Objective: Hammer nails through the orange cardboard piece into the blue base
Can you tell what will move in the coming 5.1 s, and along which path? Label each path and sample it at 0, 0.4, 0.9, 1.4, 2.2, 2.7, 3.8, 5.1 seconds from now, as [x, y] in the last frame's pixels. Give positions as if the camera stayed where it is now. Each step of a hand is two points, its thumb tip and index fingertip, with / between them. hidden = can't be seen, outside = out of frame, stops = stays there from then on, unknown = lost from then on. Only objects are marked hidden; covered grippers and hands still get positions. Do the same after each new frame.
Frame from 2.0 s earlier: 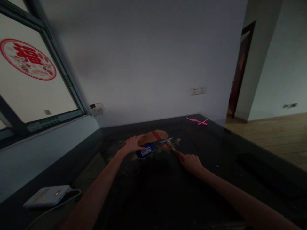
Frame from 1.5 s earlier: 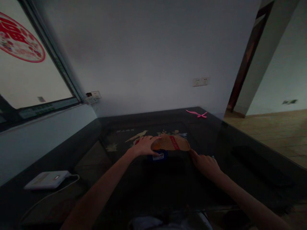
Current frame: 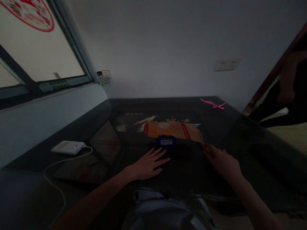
left hand: [161, 170]/[170, 159] [166, 168]/[174, 158] [142, 156]/[144, 145] [159, 161]/[162, 148] [158, 162]/[163, 154] [156, 149]/[157, 148] [155, 118]/[154, 119] [156, 124]/[156, 124]
right hand: [206, 151]/[206, 146] [185, 163]/[180, 157] [161, 170]/[159, 157] [167, 170]/[163, 158] [173, 167]/[169, 160] [175, 165]/[170, 161] [182, 146]/[177, 142] unknown

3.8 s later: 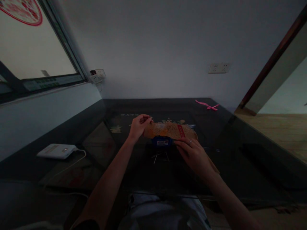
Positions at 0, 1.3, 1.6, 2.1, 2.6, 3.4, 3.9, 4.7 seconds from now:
hammer with wooden handle: [204, 149] [204, 149] [204, 149] [204, 149] [203, 151] [204, 150] [204, 147] [211, 136]
thin metal nail: [151, 122] [153, 127] stops
left hand: [151, 119]/[151, 120] [152, 125]/[152, 125] [153, 126]/[153, 126] stops

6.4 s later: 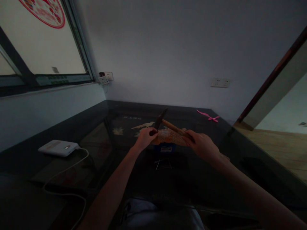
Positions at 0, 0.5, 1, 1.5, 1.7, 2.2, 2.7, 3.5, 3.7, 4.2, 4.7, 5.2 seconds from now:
hammer with wooden handle: [186, 135] [187, 136] [189, 135] [192, 140] [197, 143] [204, 143] [202, 144] [201, 144] [200, 144] [200, 145] [197, 139] [188, 140]
thin metal nail: [158, 165] [158, 165] [158, 165] [158, 165] [158, 165] [158, 165] [160, 159] [162, 128] [162, 132] stops
left hand: [157, 134]/[158, 134] [157, 134]/[158, 134] [157, 134]/[157, 135] [158, 134]/[158, 134] [156, 131]/[157, 128] [157, 160]/[156, 160] [158, 160]/[157, 161] [160, 127]/[160, 127] [161, 129]/[160, 129] [160, 131]/[160, 131] stops
right hand: [184, 137]/[184, 138] [186, 139]/[185, 139] [186, 139]/[185, 138] [188, 141]/[188, 144] [194, 142]/[192, 143] [201, 140]/[197, 138] [197, 142]/[195, 140] [195, 143]/[192, 140] [194, 143]/[192, 140] [194, 143]/[192, 141] [189, 143]/[188, 137] [188, 149]/[181, 142]

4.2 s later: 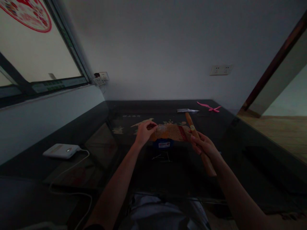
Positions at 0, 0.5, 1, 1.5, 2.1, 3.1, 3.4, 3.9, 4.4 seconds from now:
hammer with wooden handle: [196, 137] [192, 132] [183, 133] [185, 131] [183, 135] [185, 131] [178, 135] [180, 132] [183, 131]
right hand: [190, 136]/[188, 134] [184, 137]/[183, 131] [183, 142]/[175, 136] [184, 143]/[177, 135] [185, 144]/[176, 137] [183, 139]/[177, 131] [179, 143]/[173, 138] [182, 141]/[173, 135] [182, 139]/[177, 132]

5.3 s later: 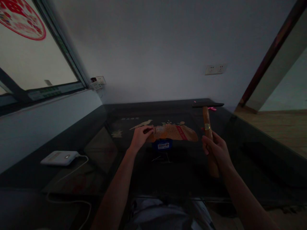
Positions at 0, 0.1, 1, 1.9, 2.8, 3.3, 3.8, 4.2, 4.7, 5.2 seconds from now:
thin metal nail: hidden hidden [158, 158] [161, 154] [162, 152] [158, 125] [158, 128] stops
left hand: [152, 131]/[153, 130] [152, 131]/[153, 130] [154, 161]/[156, 157] [157, 155]/[160, 155] [159, 153]/[157, 151] [156, 123]/[157, 122] [158, 127]/[159, 126] stops

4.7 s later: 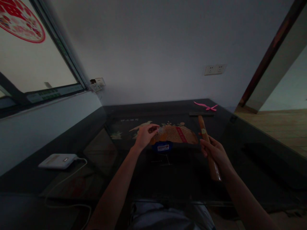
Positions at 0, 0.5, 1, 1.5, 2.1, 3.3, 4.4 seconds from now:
hammer with wooden handle: [206, 141] [206, 141] [206, 141] [206, 141] [206, 141] [207, 132] [184, 135]
right hand: [199, 139]/[197, 134] [199, 139]/[197, 134] [199, 139]/[197, 135] [199, 139]/[197, 135] [199, 139]/[197, 135] [199, 136]/[198, 130] [186, 145]/[178, 138]

